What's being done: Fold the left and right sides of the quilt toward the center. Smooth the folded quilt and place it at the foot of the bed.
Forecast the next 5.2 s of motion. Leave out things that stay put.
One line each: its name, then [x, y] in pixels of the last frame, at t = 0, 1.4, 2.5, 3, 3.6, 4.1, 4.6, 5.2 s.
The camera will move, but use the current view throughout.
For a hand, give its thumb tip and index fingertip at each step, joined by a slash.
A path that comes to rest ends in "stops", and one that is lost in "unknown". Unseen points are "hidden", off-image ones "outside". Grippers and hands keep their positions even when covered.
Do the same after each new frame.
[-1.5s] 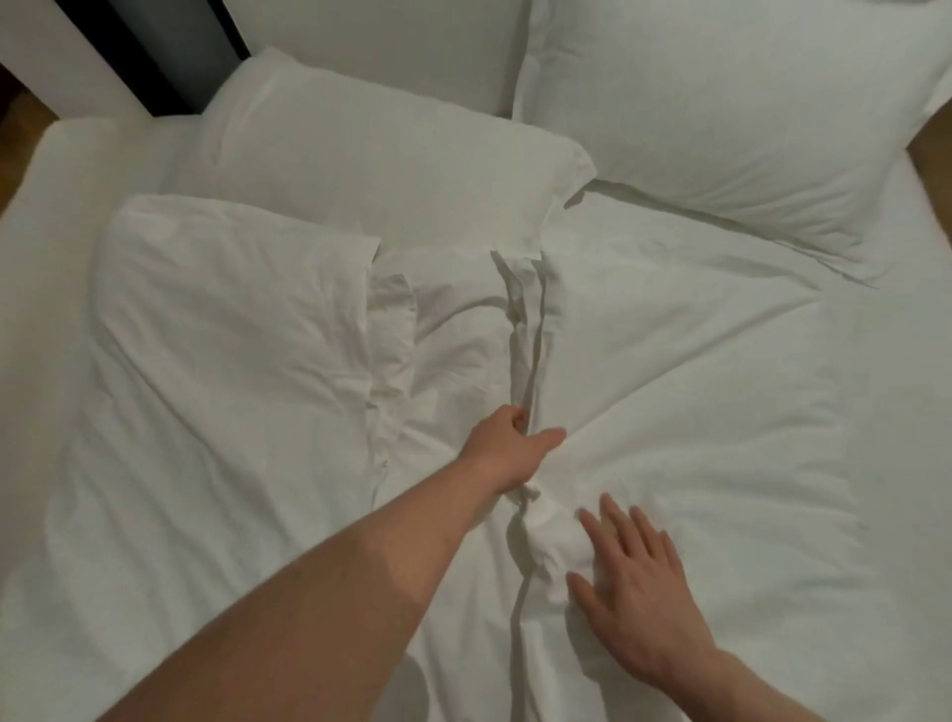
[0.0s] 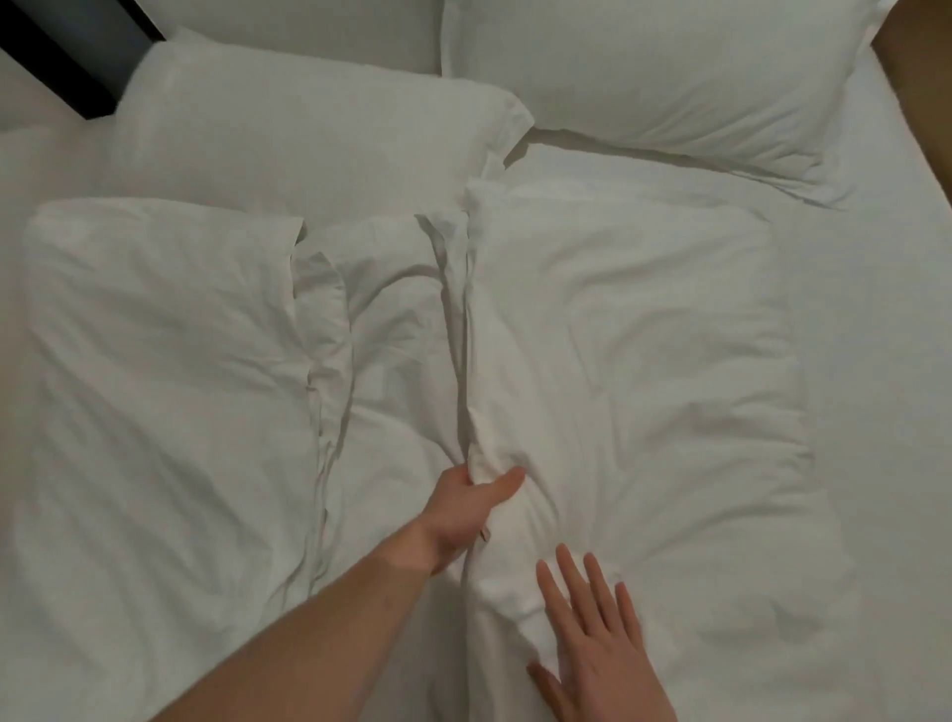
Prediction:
white quilt: [431, 469] [391, 490] [411, 485] [437, 476] [435, 496] [352, 523] outside [102, 502]
left hand: [519, 479]/[514, 482] outside [555, 642]/[550, 575] [563, 645]/[540, 564] [626, 681]/[604, 601] outside/[630, 627] unknown
right hand: [525, 691]/[538, 581] outside/[470, 676] [766, 588]/[841, 547] [792, 593]/[789, 580] [803, 602]/[799, 567] [690, 621]/[697, 543] outside outside/[60, 658]

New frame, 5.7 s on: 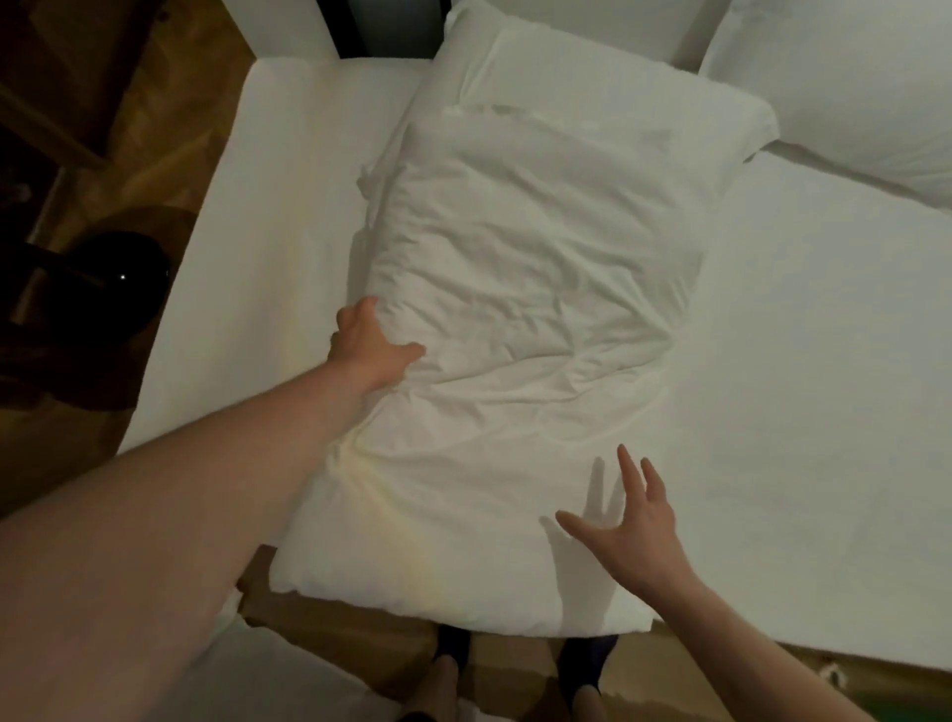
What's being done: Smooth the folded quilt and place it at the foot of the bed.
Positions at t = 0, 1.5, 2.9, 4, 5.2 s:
white quilt: [513, 365] [487, 355] [501, 326] [491, 370] [484, 380]
left hand: [426, 346]/[371, 303] [380, 215]/[339, 229] [498, 255]/[477, 207] [424, 463]/[409, 412] [368, 392]/[322, 374]
right hand: [559, 511]/[625, 444] [509, 375]/[519, 320] [527, 281]/[563, 247] [497, 466]/[535, 423] [560, 456]/[619, 431]

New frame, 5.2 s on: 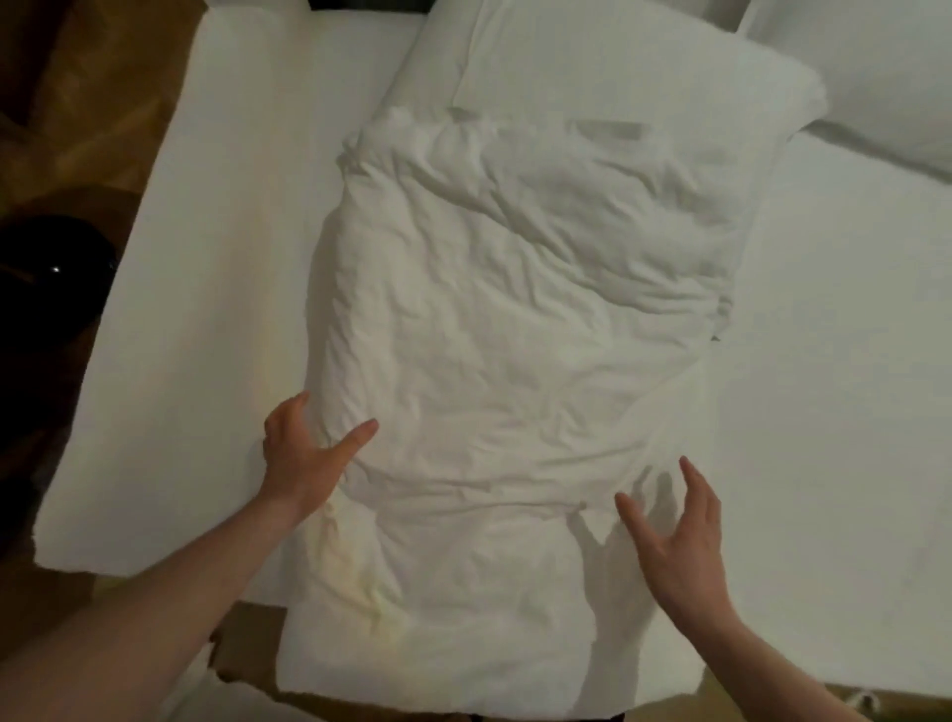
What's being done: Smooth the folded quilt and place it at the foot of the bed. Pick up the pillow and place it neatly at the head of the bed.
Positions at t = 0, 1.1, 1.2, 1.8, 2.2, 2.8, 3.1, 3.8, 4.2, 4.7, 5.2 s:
white quilt: [513, 402] [519, 372] [523, 380] [753, 463] outside outside outside outside outside outside outside
left hand: [372, 426]/[307, 398] [378, 366]/[357, 362] [377, 371]/[358, 360] [636, 472]/[550, 421] outside/[895, 428] outside outside outside outside outside [946, 479]/[911, 420]
right hand: [619, 502]/[683, 464] [668, 376]/[681, 375] [690, 386]/[699, 384] outside outside outside outside outside outside outside outside

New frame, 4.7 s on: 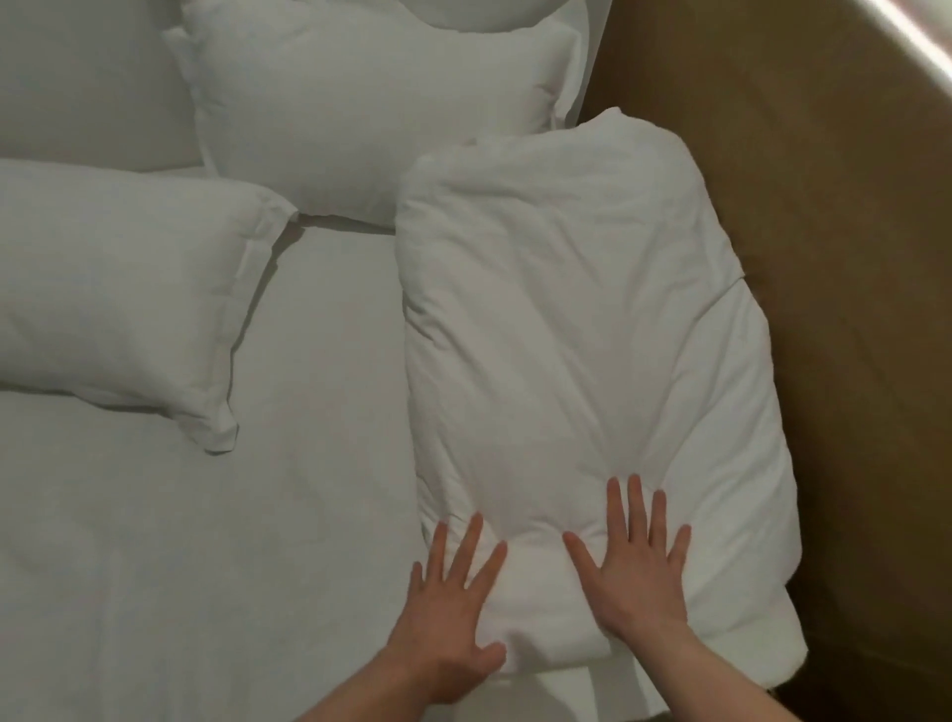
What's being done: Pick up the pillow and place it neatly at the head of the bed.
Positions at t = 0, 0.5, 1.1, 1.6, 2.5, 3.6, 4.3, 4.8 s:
white pillow: [112, 290] [112, 290] [112, 290] [89, 266] outside [137, 671] [601, 335] [590, 391]
left hand: [508, 643]/[507, 538] [261, 588]/[267, 521] [33, 569]/[27, 516] [57, 586]/[56, 522] outside unknown
right hand: [576, 530]/[623, 481] [410, 587]/[438, 511] [143, 464]/[216, 418] [147, 401]/[155, 402] outside outside outside [694, 423]/[724, 369]

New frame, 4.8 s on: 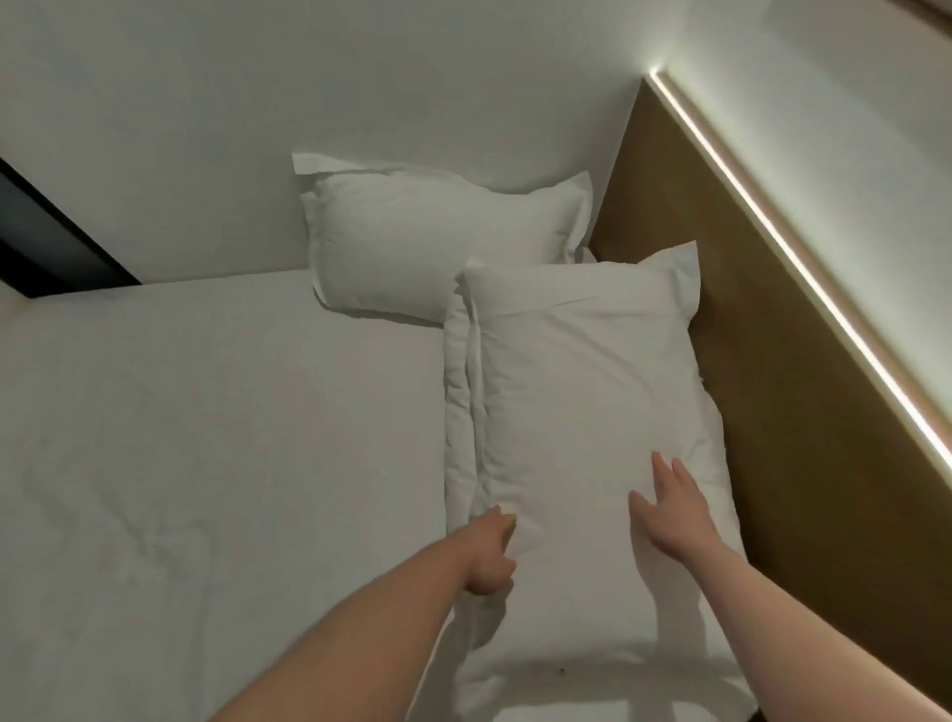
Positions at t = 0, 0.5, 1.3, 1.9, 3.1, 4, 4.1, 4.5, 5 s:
white pillow: [588, 462] [617, 375] stops
white pillow: [439, 238] [439, 238] [439, 238] [446, 252] [297, 104] [563, 340] [597, 326] [663, 417] [640, 451]
left hand: [510, 556]/[509, 524] [393, 460]/[399, 401] [340, 254]/[336, 226] [363, 217]/[346, 166] outside [411, 96]/[414, 96] [450, 221]/[435, 203] [597, 488]/[547, 458] [547, 568]/[521, 549]
right hand: [634, 490]/[660, 456] [540, 450]/[560, 390] [423, 266]/[446, 236] [435, 246]/[457, 227] [443, 276]/[480, 275] [814, 176]/[819, 178] [900, 128]/[888, 137] [857, 222]/[833, 222] [652, 419]/[694, 378]

